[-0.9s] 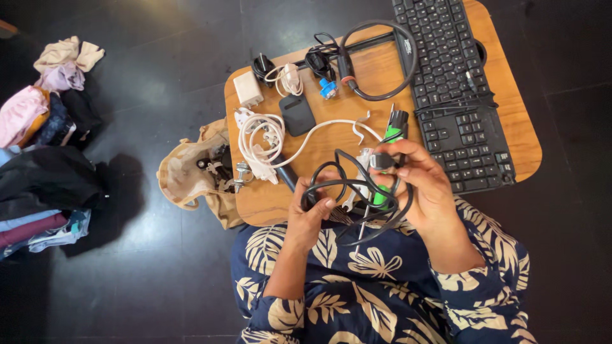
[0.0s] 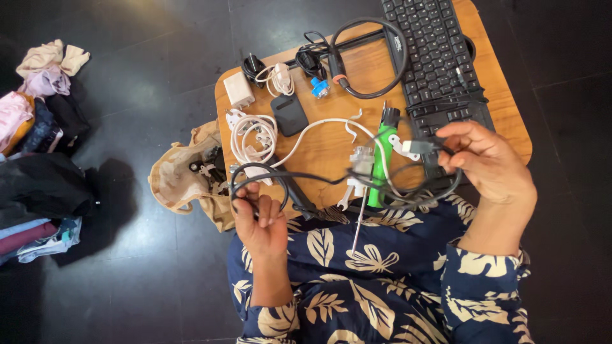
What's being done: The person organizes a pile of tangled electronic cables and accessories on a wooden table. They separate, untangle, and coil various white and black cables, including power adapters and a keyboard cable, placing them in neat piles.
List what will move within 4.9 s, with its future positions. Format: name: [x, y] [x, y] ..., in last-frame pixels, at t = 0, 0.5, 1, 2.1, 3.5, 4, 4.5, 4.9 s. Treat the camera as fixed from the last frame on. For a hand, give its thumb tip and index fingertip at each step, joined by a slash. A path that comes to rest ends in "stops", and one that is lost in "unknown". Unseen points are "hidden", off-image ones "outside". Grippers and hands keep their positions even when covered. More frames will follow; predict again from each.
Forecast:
black power cable: [349, 179] [358, 172] [342, 177] [391, 181] [346, 161] [360, 165] [350, 137] [369, 160]
left hand: [233, 203]/[242, 194] [258, 197]/[286, 194] [232, 199]/[255, 203] [295, 185]/[311, 186] [348, 122]/[342, 117] [370, 179]/[373, 183] [315, 145]/[335, 150] [357, 153]/[340, 131]
right hand: [449, 156]/[441, 134] [522, 100]/[523, 88] [361, 214]/[355, 183] [551, 138]/[598, 117] [360, 195]/[355, 171] [366, 165]/[369, 139] [376, 153]/[372, 128] [382, 148]/[382, 141]

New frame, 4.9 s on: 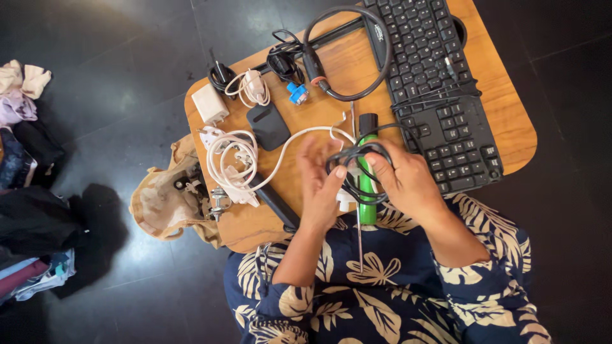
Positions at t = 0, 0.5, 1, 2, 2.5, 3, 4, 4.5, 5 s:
black power cable: [359, 170] [333, 150] [338, 139] [329, 162] [303, 151] [273, 110] [311, 163] [352, 183] [317, 158]
left hand: [344, 166]/[323, 140] [295, 141]/[301, 140] [310, 140]/[314, 124] [290, 156]/[291, 149] [253, 146]/[266, 151] [194, 135]/[212, 137] [274, 174]/[283, 165] [362, 192]/[351, 157] [295, 154]/[296, 141]
right hand: [371, 157]/[370, 146] [364, 168]/[365, 131] [358, 159]/[368, 130] [377, 156]/[380, 118] [373, 209]/[355, 187] [499, 138]/[496, 130] [334, 191]/[335, 158] [362, 190]/[352, 163] [339, 183]/[347, 138]

